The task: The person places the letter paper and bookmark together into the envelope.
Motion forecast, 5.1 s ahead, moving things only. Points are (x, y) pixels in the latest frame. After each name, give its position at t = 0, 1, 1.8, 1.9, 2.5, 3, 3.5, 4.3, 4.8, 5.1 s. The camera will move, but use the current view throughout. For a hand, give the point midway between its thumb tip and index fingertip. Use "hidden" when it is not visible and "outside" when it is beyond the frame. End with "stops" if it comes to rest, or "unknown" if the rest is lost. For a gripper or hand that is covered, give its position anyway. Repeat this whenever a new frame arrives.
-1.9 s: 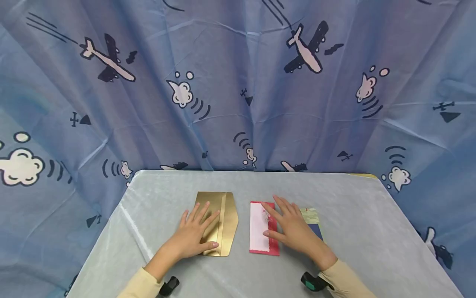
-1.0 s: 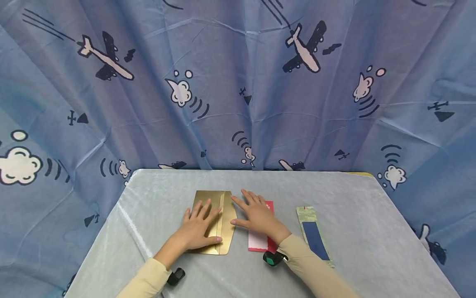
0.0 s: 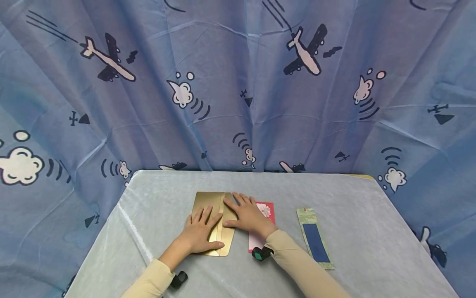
right hand: (232, 210) (232, 212) (232, 212) (232, 212) (232, 211) (233, 211) (257, 202) (272, 216) stops

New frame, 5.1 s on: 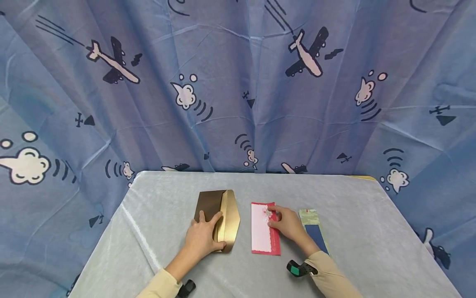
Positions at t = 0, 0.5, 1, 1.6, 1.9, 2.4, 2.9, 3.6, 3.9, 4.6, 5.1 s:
red and white letter paper: (265, 228) (265, 228) (262, 222) (255, 218) (252, 216) (248, 214) (243, 212) (238, 213) (237, 212) (234, 214) (232, 214)
right hand: (276, 215) (278, 213) (276, 206) (269, 202) (267, 201) (263, 200) (258, 199) (253, 198) (252, 198) (248, 200) (246, 200)

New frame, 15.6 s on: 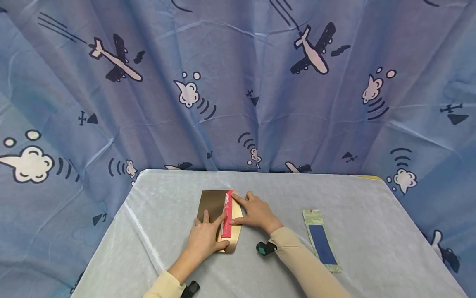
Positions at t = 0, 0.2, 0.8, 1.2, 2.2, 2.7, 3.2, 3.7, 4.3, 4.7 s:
right hand: (239, 208) (239, 207) (238, 207) (238, 206) (236, 207) (236, 207) (235, 207) (234, 207) (239, 205) (252, 205)

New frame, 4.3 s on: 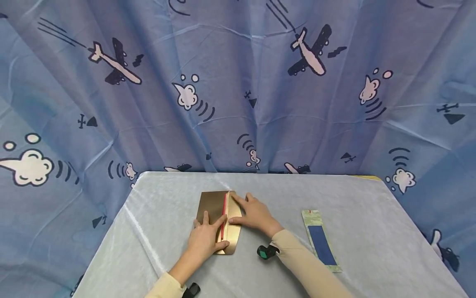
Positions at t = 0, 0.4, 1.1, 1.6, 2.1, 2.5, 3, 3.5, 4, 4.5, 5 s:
green and blue bookmark: (321, 240) (321, 240) (321, 240) (321, 240) (321, 240) (321, 239) (321, 241) (317, 237) (303, 234) (288, 227) (275, 221)
right hand: (238, 206) (251, 206) (299, 205) (318, 218) (318, 223) (321, 222) (323, 223) (322, 218) (309, 214) (295, 208) (283, 203)

